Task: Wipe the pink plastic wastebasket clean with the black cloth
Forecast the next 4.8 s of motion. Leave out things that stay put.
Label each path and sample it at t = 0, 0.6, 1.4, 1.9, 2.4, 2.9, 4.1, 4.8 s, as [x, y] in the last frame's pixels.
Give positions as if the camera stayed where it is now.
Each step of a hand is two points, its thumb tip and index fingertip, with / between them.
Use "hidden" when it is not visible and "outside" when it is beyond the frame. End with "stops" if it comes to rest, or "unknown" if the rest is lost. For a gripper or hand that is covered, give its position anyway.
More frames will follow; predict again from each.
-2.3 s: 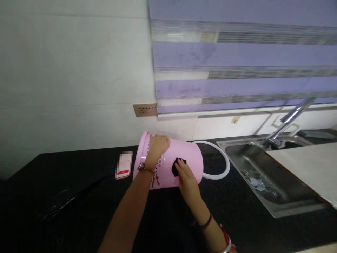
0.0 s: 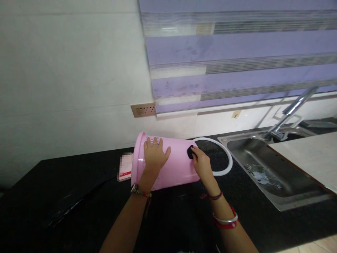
pink plastic wastebasket: [166, 162] [170, 168] [167, 166] [165, 168] [168, 165] [161, 164] [155, 164] [155, 164]
black cloth: [192, 152] [192, 156] [193, 164] [192, 178] [188, 164] [187, 162] [185, 157] [185, 158]
left hand: [168, 147]/[161, 139] [167, 142]/[163, 143] [167, 142]/[164, 143] [167, 144]/[164, 145] [167, 140]/[166, 141] [160, 142]/[159, 138] [141, 141]/[141, 132] [140, 141]/[142, 132]
right hand: [194, 154]/[187, 148] [195, 159]/[186, 151] [198, 172]/[189, 159] [198, 185]/[186, 172] [192, 174]/[184, 160] [189, 167]/[184, 156] [187, 160]/[183, 152] [187, 162]/[181, 153]

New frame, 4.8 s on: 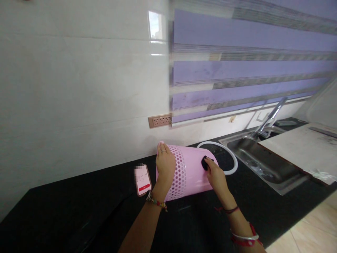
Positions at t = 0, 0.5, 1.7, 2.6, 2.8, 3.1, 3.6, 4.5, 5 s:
pink plastic wastebasket: [185, 172] [186, 171] [185, 170] [181, 179] [179, 185] [191, 188] [192, 186] [189, 185] [187, 184]
black cloth: [205, 163] [188, 159] [196, 170] [201, 176] [194, 184] [211, 179] [213, 178] [221, 189] [224, 190]
left hand: [167, 152]/[164, 143] [174, 153]/[173, 146] [181, 153]/[181, 147] [180, 157]/[184, 152] [178, 156]/[184, 151] [184, 164]/[184, 157] [186, 161]/[184, 154] stops
right hand: [209, 166]/[201, 158] [194, 164]/[184, 156] [203, 177]/[193, 166] [208, 184]/[194, 171] [202, 193]/[187, 184] [218, 187]/[204, 174] [219, 187]/[205, 175] [225, 199]/[212, 183] [233, 201]/[220, 187]

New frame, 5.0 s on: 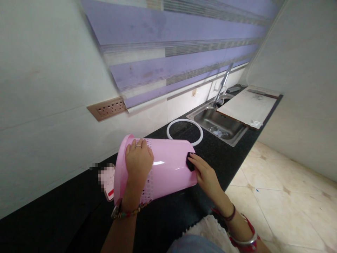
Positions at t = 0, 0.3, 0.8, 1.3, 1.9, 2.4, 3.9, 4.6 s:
black cloth: [191, 161] [193, 167] [195, 164] [197, 169] [197, 169] [197, 167] [197, 167] [195, 163]
right hand: [199, 168]/[187, 159] [202, 174]/[189, 165] [204, 171]/[192, 163] [205, 172]/[192, 164] [205, 172]/[194, 165] [205, 173]/[192, 165] [205, 171]/[193, 163] [204, 168]/[192, 163]

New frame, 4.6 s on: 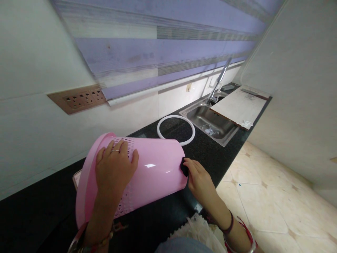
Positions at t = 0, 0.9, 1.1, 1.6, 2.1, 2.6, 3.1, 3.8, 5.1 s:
black cloth: [184, 167] [185, 171] [184, 171] [185, 167] [184, 166] [185, 165] [183, 161] [175, 176] [179, 157]
right hand: [193, 173]/[181, 166] [194, 180]/[181, 171] [193, 179]/[180, 170] [192, 170]/[181, 165] [192, 170]/[180, 165] [192, 166]/[180, 162] [191, 166]/[181, 162] [183, 184]/[171, 172] [187, 163]/[175, 154]

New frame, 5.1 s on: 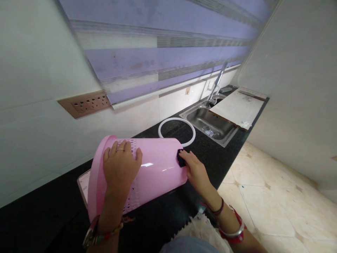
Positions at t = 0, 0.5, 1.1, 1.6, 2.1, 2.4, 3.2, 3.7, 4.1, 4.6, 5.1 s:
pink plastic wastebasket: [138, 174] [138, 175] [138, 173] [139, 166] [138, 166] [137, 166] [139, 167] [137, 166] [139, 167] [136, 165] [139, 166]
black cloth: [181, 157] [183, 158] [180, 145] [182, 162] [182, 158] [181, 158] [183, 163] [181, 159] [183, 163] [180, 158] [183, 165]
left hand: [136, 149]/[131, 142] [136, 150]/[130, 143] [137, 147]/[131, 141] [137, 138]/[130, 140] stops
right hand: [189, 163]/[177, 154] [189, 161]/[177, 153] [185, 146]/[176, 140] [188, 168]/[178, 157] [189, 167]/[179, 158] [189, 166]/[178, 157] [189, 165]/[179, 157] [189, 166]/[179, 157] [190, 166]/[180, 158] [189, 167]/[179, 157] [190, 169]/[178, 159]

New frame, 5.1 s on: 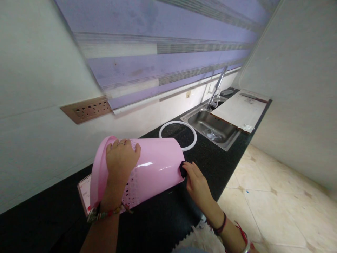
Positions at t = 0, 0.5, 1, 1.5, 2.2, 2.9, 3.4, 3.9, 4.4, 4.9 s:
black cloth: [183, 169] [184, 164] [184, 171] [175, 173] [173, 170] [164, 169] [156, 175] [157, 182] [168, 161] [161, 163]
left hand: [135, 143]/[128, 145] [135, 143]/[128, 144] [137, 139]/[130, 141] [136, 139]/[135, 141] [140, 143]/[135, 145] [138, 142]/[132, 144] [133, 144]/[133, 147] [133, 144]/[134, 147] [133, 152]/[132, 142] [132, 147]/[134, 140]
right hand: [190, 174]/[178, 163] [191, 168]/[181, 160] [192, 179]/[181, 169] [183, 181]/[168, 171] [177, 175]/[166, 168] [170, 177]/[156, 169] [161, 182]/[144, 179] [159, 189]/[144, 189] [172, 164]/[161, 162] [166, 170]/[152, 164]

